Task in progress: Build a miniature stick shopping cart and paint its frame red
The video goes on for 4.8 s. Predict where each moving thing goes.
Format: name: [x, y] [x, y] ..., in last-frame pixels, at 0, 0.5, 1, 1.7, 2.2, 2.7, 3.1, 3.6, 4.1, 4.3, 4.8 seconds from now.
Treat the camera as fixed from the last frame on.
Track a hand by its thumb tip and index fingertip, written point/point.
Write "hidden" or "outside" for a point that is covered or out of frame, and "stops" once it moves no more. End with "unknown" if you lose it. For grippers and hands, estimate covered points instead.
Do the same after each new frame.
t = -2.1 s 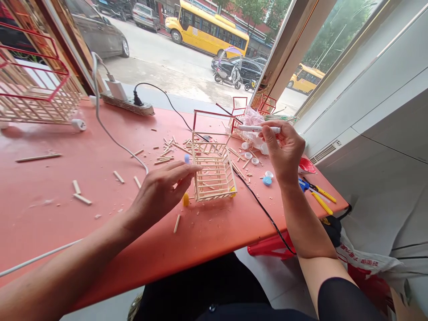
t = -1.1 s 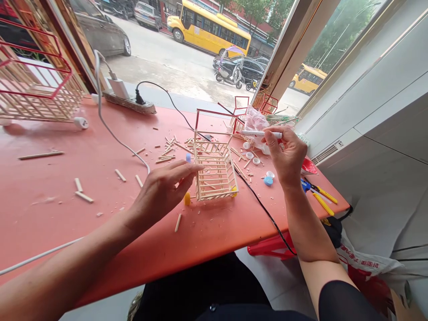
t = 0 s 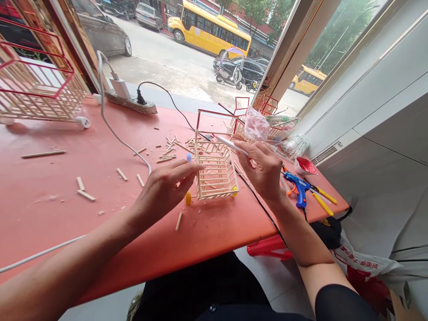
short white paintbrush: [229, 144] [222, 144] [238, 144] [222, 148] [226, 148] [237, 148] [212, 151] [252, 146] [319, 167] [311, 167] [308, 171]
right hand: [238, 150]/[231, 144] [228, 149]/[220, 142] [247, 151]/[239, 144] [224, 161]/[213, 152] [231, 158]/[219, 151] [239, 158]/[230, 149] [218, 163]/[204, 155] [258, 154]/[250, 146] [327, 169]/[320, 166] [318, 170]/[313, 168] [317, 173]/[316, 171]

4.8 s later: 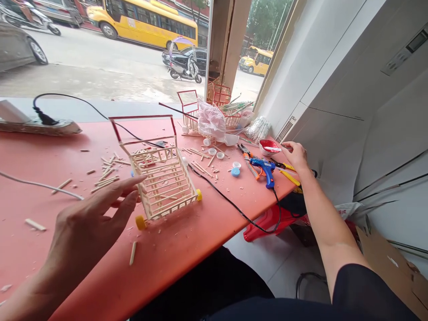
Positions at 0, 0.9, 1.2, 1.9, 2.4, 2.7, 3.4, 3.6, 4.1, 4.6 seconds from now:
long dark paintbrush: [179, 111] [179, 111] [179, 111] [179, 111] [179, 111] [189, 104] [224, 84] [266, 101] [295, 132] [291, 137]
left hand: [132, 189]/[144, 181] [129, 186]/[140, 175] [129, 189]/[143, 179] [130, 188]/[141, 178] [127, 187]/[134, 170] [128, 189]/[137, 174] [129, 187]/[138, 173] [131, 190]/[138, 175] [128, 192]/[136, 172] [128, 192]/[135, 166]
right hand: [281, 149]/[280, 147] [226, 165]/[226, 167] [216, 187]/[215, 190] [236, 142]/[231, 143] [199, 113]/[199, 115] unknown

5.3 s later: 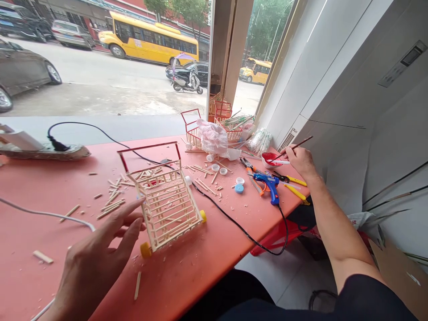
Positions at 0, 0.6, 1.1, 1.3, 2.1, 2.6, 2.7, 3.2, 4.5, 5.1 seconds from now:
long dark paintbrush: [292, 148] [292, 148] [303, 140] [265, 145] [168, 190] [177, 186] [182, 182] [195, 177] [180, 181] [178, 184]
left hand: [132, 218]/[142, 199] [132, 220]/[140, 200] [135, 216]/[139, 198] [125, 212]/[128, 205] [125, 217]/[137, 211] stops
right hand: [287, 148]/[280, 154] [289, 147]/[284, 152] [303, 132]/[297, 138] [269, 136]/[263, 141] [183, 176]/[172, 187] [195, 173]/[184, 183] [201, 170]/[190, 180] [212, 168]/[202, 177] [198, 176]/[187, 178] [199, 175]/[191, 180]

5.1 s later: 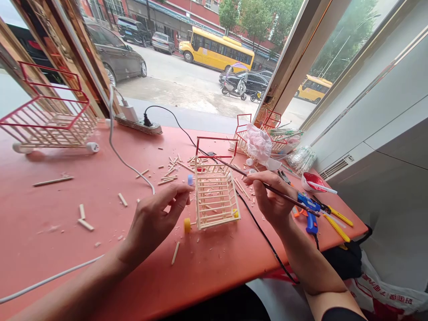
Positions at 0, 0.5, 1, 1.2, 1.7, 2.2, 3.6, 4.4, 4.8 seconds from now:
long dark paintbrush: [263, 184] [270, 185] [247, 191] [241, 190] [242, 193] [239, 192] [241, 191] stops
right hand: [254, 179]/[248, 181] [259, 177]/[250, 179] [241, 189]/[231, 187] [237, 190]/[227, 185] [236, 191]/[225, 187] [233, 191]/[222, 184] [236, 191]/[228, 184] stops

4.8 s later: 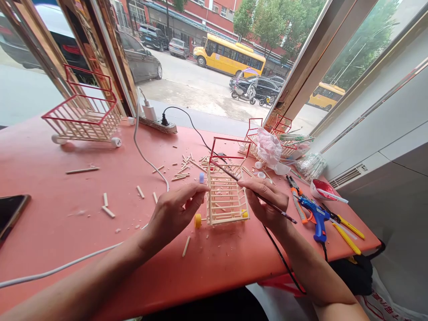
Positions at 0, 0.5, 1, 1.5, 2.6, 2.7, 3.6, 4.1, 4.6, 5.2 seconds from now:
long dark paintbrush: [254, 193] [255, 191] [289, 183] [293, 185] [295, 187] [290, 183] [298, 181] [300, 180] [300, 184] [302, 180]
left hand: [199, 192]/[208, 193] [200, 193]/[208, 193] [200, 192]/[207, 193] [201, 193]/[209, 193] [164, 162]/[138, 125] [166, 163]/[144, 129] [144, 153]/[120, 129] [165, 161]/[157, 144] [194, 179]/[197, 177] [194, 181]/[198, 179]
right hand: [248, 189]/[239, 184] [249, 187]/[240, 183] [277, 174]/[267, 177] [281, 175]/[270, 178] [280, 176]/[272, 179] [277, 175]/[270, 178] [284, 175]/[275, 177] [286, 172]/[276, 174] [285, 175]/[276, 176] [291, 171]/[280, 171]

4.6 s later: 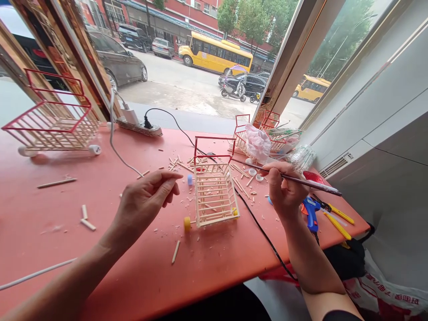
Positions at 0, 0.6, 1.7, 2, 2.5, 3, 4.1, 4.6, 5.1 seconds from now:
long dark paintbrush: [286, 177] [287, 172] [284, 178] [284, 179] [242, 185] [247, 183] [266, 178] [238, 190] [241, 193]
right hand: [270, 169]/[262, 170] [275, 164]/[265, 165] [267, 170]/[261, 170] [267, 171]/[259, 174] [233, 180]/[226, 182] [237, 177]/[232, 180] [253, 171]/[247, 175] [233, 186]/[223, 186] [235, 186]/[226, 189]

